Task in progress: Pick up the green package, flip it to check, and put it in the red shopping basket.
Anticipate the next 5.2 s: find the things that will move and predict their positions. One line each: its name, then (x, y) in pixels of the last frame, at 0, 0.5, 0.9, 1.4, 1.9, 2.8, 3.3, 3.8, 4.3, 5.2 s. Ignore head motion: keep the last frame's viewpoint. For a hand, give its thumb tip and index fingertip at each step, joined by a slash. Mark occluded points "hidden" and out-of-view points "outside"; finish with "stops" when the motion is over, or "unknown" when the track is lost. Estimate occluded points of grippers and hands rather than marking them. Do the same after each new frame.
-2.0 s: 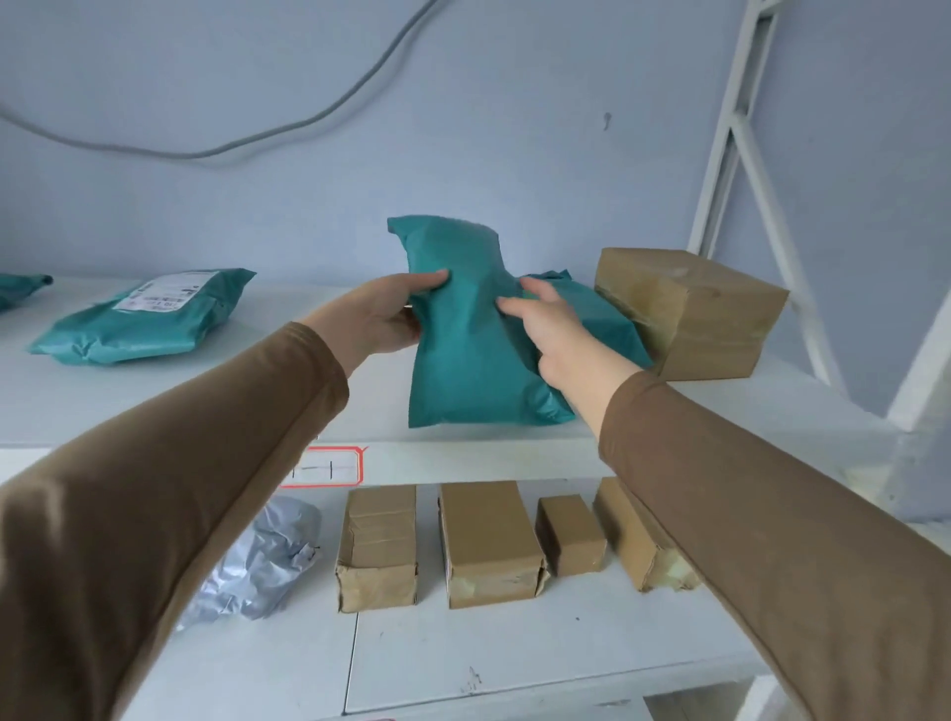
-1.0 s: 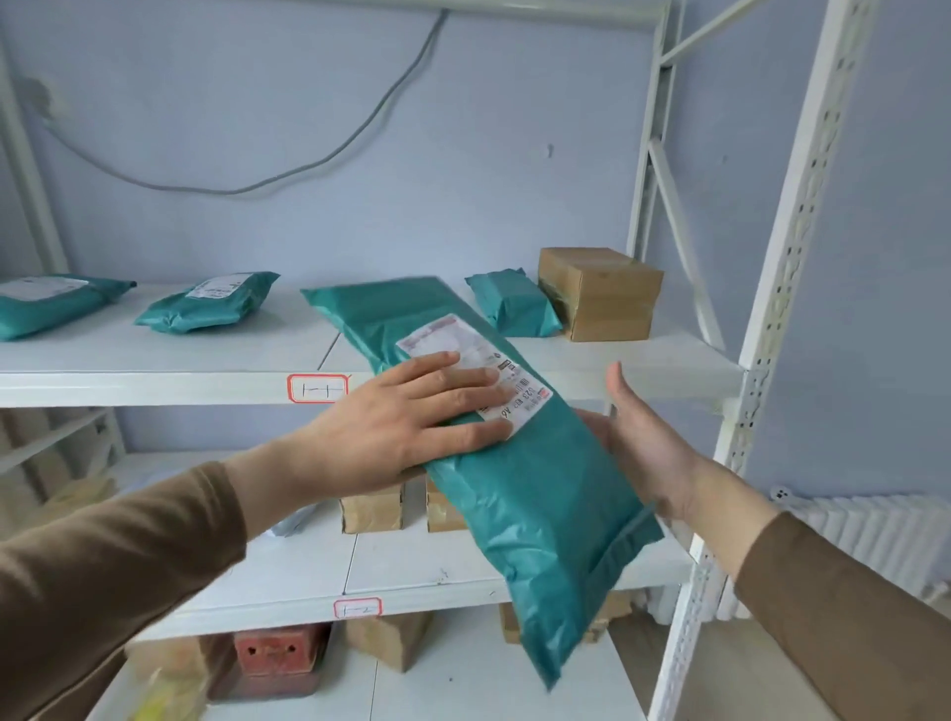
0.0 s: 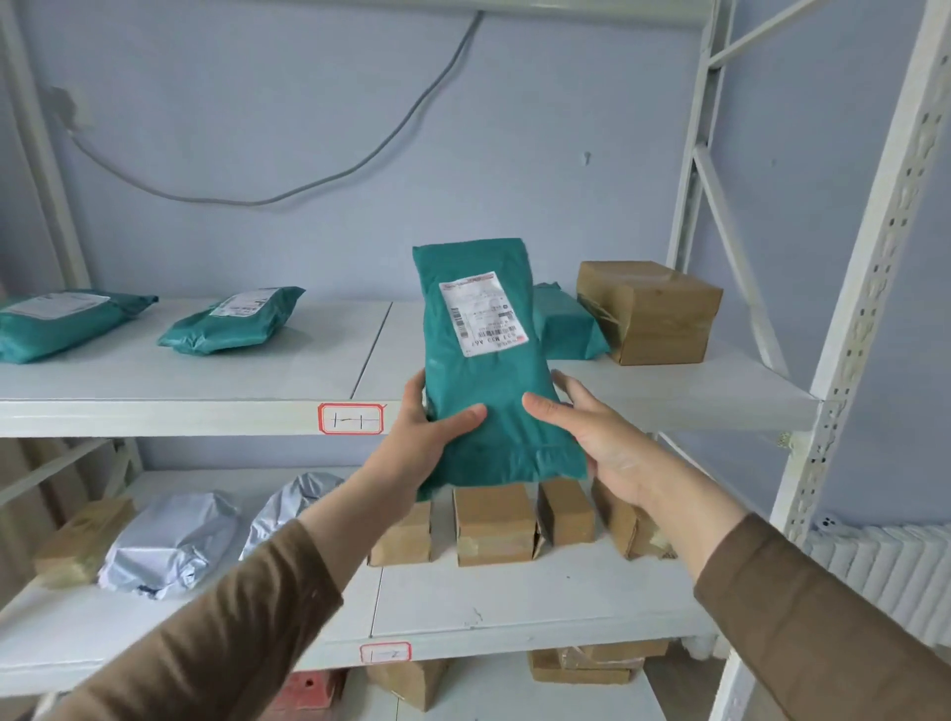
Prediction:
flat green mailer bag: (490, 364) (442, 313) (430, 328) (429, 329) (429, 329) (429, 329) (429, 329) (429, 329) (429, 329) hidden
green package with handwritten label: (565, 323) (565, 323) (565, 323) (553, 320) (556, 283) (617, 422) (620, 586) (633, 525) (584, 543) outside
left hand: (487, 408)/(445, 370) (436, 312)/(424, 312) (431, 310)/(396, 300) (547, 299)/(536, 316) (557, 296)/(548, 298) (543, 575)/(526, 466) (511, 490)/(555, 465) (631, 519)/(587, 465) (591, 526)/(624, 473) outside/(911, 611)
right hand: (513, 394)/(535, 366) (452, 327)/(463, 318) (458, 317)/(479, 313) (577, 300)/(586, 308) (581, 300)/(587, 299) (700, 494)/(615, 509) (646, 568)/(618, 521) (649, 539)/(649, 471) (664, 572)/(669, 466) outside

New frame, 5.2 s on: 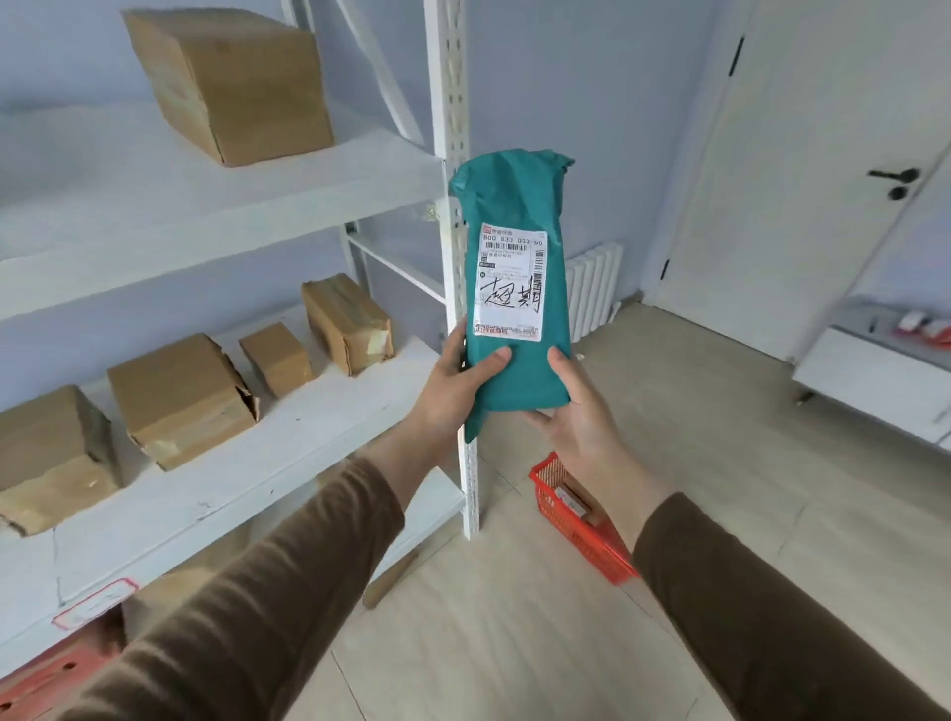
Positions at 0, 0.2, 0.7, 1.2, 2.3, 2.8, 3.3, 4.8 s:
green package with handwritten label: (514, 282) (565, 315) (691, 345) (663, 352) (608, 497) (594, 518) (593, 530) (619, 496)
left hand: (509, 352)/(492, 317) (558, 373)/(540, 346) (685, 391)/(664, 383) (669, 384)/(649, 383) (630, 523)/(618, 524) (607, 541)/(607, 545) (601, 549)/(603, 560) (631, 502)/(624, 509)
right hand: (546, 354)/(536, 339) (588, 374)/(585, 362) (713, 391)/(712, 388) (690, 376)/(684, 375) (635, 506)/(629, 505) (617, 533)/(612, 529) (610, 538)/(607, 543) (632, 486)/(630, 498)

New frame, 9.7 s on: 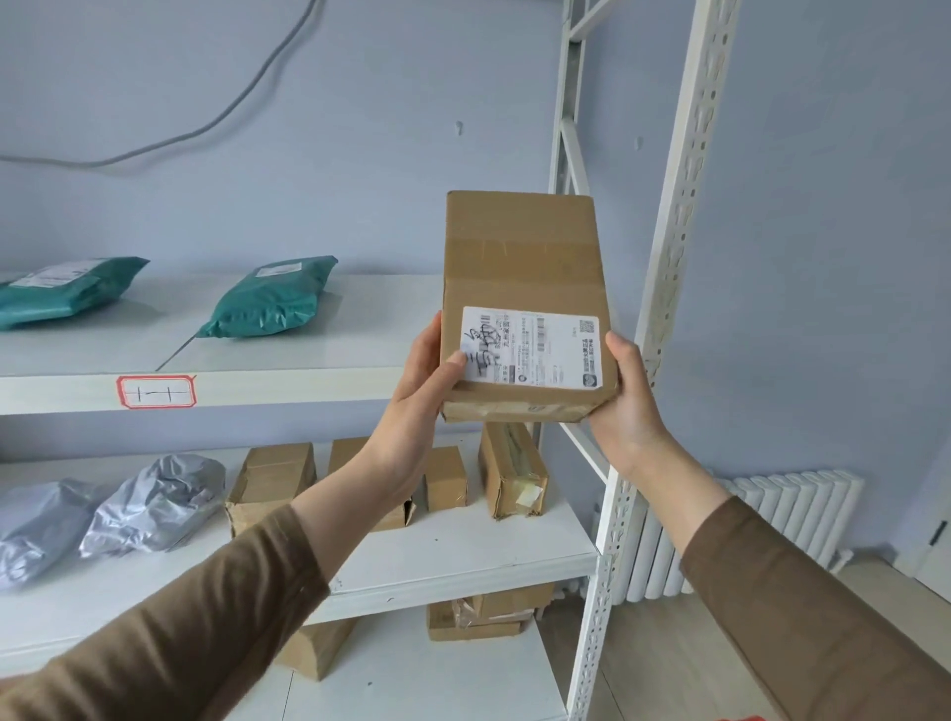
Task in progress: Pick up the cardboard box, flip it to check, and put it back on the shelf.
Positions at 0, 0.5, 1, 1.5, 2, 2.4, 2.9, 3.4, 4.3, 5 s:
large cardboard box with 09 sticker: (525, 305) (504, 268) (485, 280) (513, 322) stops
long taped cardboard box: (511, 468) (511, 468) (511, 468) (511, 468) (511, 468) (511, 468) (512, 464) (528, 501) (553, 532) (574, 521)
left hand: (462, 356)/(458, 312) (478, 259)/(483, 254) (462, 254)/(462, 264) (477, 258)/(447, 242) (497, 438)/(501, 426) (489, 464)/(482, 466) (506, 468)/(496, 481) (513, 503)/(508, 504) (549, 521)/(531, 475) (518, 501)/(509, 509)
right hand: (604, 333)/(562, 331) (554, 242)/(543, 258) (523, 248)/(522, 271) (555, 289)/(568, 275) (566, 439)/(563, 433) (554, 459)/(549, 463) (535, 470)/(537, 477) (554, 492)/(556, 501) (637, 431)/(582, 477) (594, 504)/(579, 505)

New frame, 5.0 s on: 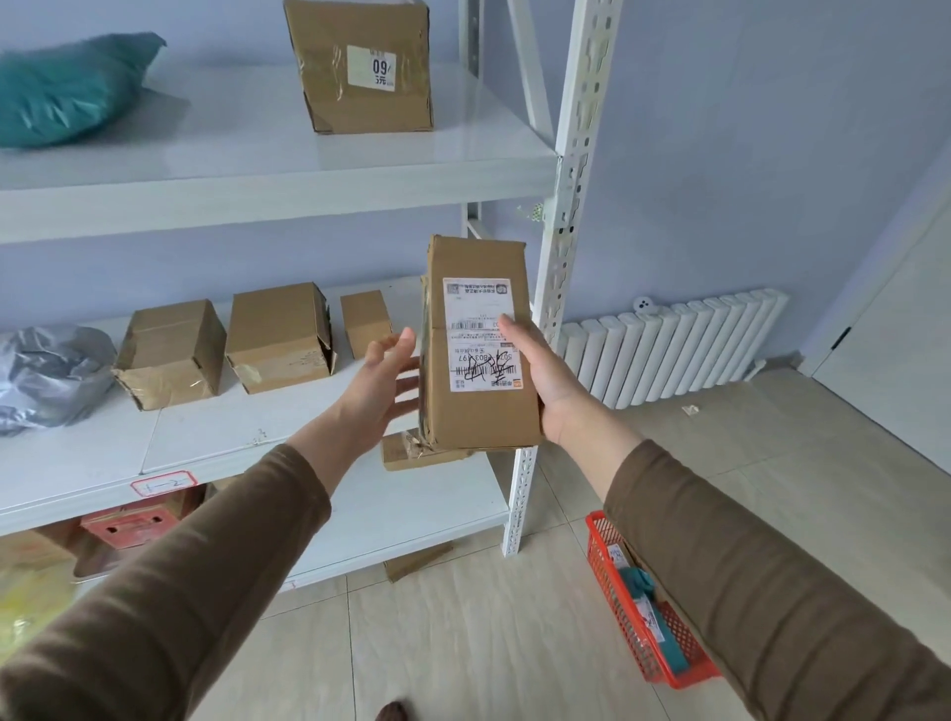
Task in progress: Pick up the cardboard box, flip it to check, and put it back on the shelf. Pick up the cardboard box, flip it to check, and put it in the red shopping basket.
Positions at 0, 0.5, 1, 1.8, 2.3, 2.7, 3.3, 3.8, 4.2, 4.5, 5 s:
long taped cardboard box: (480, 343) (487, 344) (452, 422) (488, 351) (467, 326) (452, 309) (450, 313) (452, 305) stops
small cardboard box: (367, 321) (367, 321) (367, 321) (367, 321) (367, 321) (367, 321) (367, 321) (363, 316) (367, 316) (374, 327) (411, 375)
left hand: (414, 327)/(414, 339) (466, 370)/(449, 334) (445, 422)/(495, 354) (482, 389)/(446, 348) (464, 336)/(439, 340) (450, 321)/(447, 319) (440, 310)/(417, 316) (348, 306)/(350, 322) (343, 309)/(344, 319) (334, 320)/(346, 330) (368, 370)/(371, 336)
right hand: (496, 321)/(486, 326) (508, 320)/(503, 316) (501, 450)/(491, 336) (498, 387)/(505, 363) (487, 339)/(484, 343) (468, 302)/(475, 317) (468, 296)/(484, 308) (374, 308)/(393, 309) (381, 306)/(390, 307) (403, 315)/(403, 313) (462, 288)/(431, 317)

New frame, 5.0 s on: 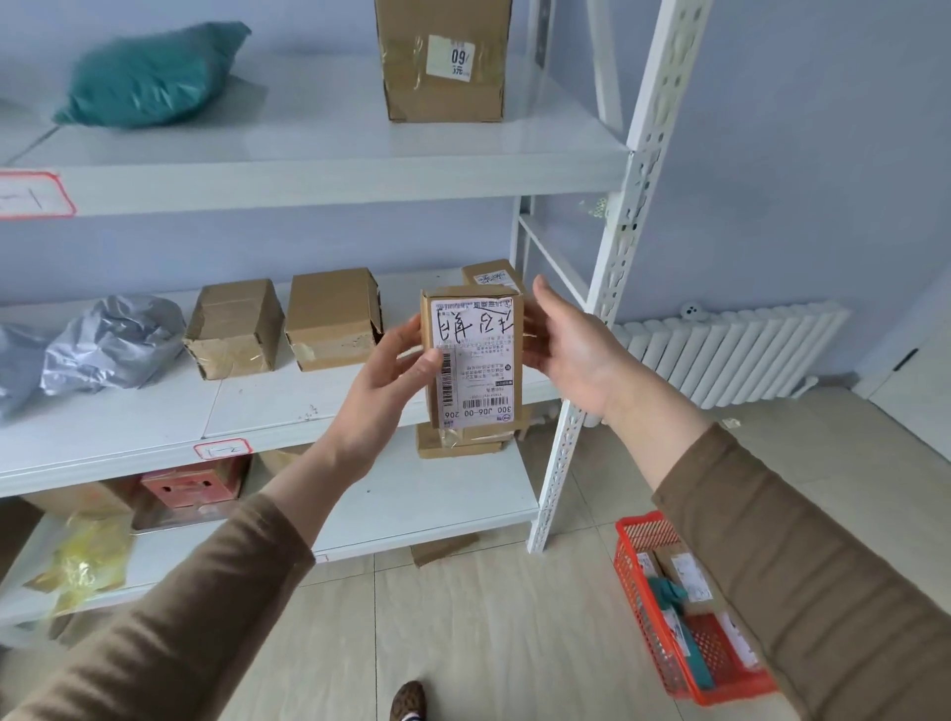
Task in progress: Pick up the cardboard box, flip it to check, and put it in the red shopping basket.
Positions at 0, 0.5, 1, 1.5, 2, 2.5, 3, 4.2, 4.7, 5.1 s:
small cardboard box: (474, 361) (443, 373) (481, 302) (554, 349) (720, 422) (913, 498) (869, 519) (727, 643) (711, 650) (712, 651)
left hand: (437, 352)/(438, 321) (434, 352)/(450, 329) (436, 293)/(412, 276) (534, 349)/(530, 330) (698, 421)/(678, 417) (894, 505)/(870, 485) (863, 531)/(837, 519) (722, 648)/(713, 648) (705, 654)/(696, 652) (705, 655)/(699, 656)
right hand: (531, 279)/(497, 305) (513, 325)/(505, 295) (493, 333)/(503, 323) (585, 362)/(583, 344) (755, 445)/(752, 440) outside/(939, 519) (909, 532)/(890, 528) (747, 646)/(735, 643) (730, 652)/(721, 650) (731, 655)/(721, 648)

